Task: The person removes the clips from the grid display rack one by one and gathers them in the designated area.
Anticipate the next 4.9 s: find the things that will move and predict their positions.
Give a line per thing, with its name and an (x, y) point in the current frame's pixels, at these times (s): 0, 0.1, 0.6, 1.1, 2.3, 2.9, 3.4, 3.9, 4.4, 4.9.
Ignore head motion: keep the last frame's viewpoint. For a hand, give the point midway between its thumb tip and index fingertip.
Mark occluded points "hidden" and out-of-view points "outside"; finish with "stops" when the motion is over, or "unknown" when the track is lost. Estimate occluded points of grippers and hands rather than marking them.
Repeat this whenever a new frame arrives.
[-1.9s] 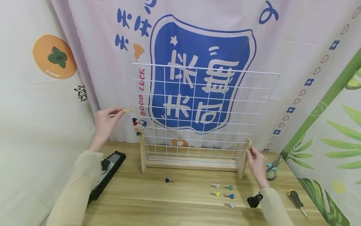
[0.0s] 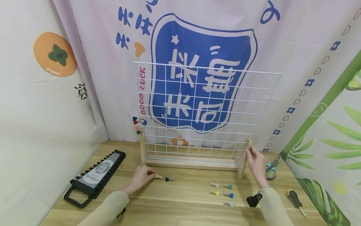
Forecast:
navy heart clip: (136, 119) (136, 119) (136, 119) (136, 119) (137, 118) (135, 117) (141, 127) (164, 168) (169, 185) (170, 186)
left hand: (152, 175) (152, 176) (151, 175) (130, 142) (129, 118) (126, 117) (133, 131) (156, 169) (163, 185) (163, 187)

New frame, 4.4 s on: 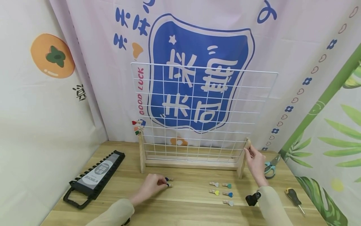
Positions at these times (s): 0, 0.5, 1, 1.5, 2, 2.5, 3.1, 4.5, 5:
red heart clip: (136, 122) (136, 122) (136, 122) (136, 122) (136, 122) (135, 122) (135, 122) (158, 178) (158, 186)
left hand: (162, 185) (162, 187) (161, 184) (140, 149) (127, 125) (129, 123) (128, 122) (150, 176) (152, 184)

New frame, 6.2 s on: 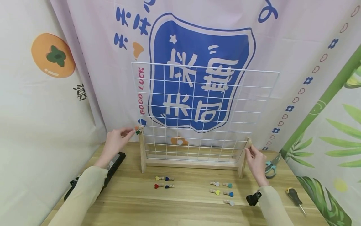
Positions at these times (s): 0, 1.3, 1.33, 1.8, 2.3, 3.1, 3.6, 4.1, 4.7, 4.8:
orange heart clip: (138, 128) (137, 125) (136, 125) (157, 152) (171, 186) (171, 192) stops
left hand: (130, 131) (128, 126) (129, 126) (149, 153) (164, 185) (162, 187) (137, 146) (133, 132) stops

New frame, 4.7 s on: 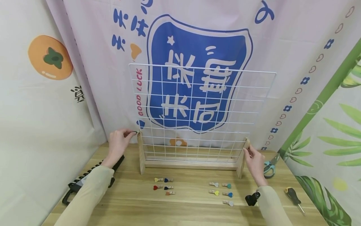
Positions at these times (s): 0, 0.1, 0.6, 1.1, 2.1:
dark green heart clip: (138, 132) (138, 132) (131, 133) (145, 157) (158, 194)
left hand: (130, 133) (130, 133) (125, 135) (137, 158) (151, 194)

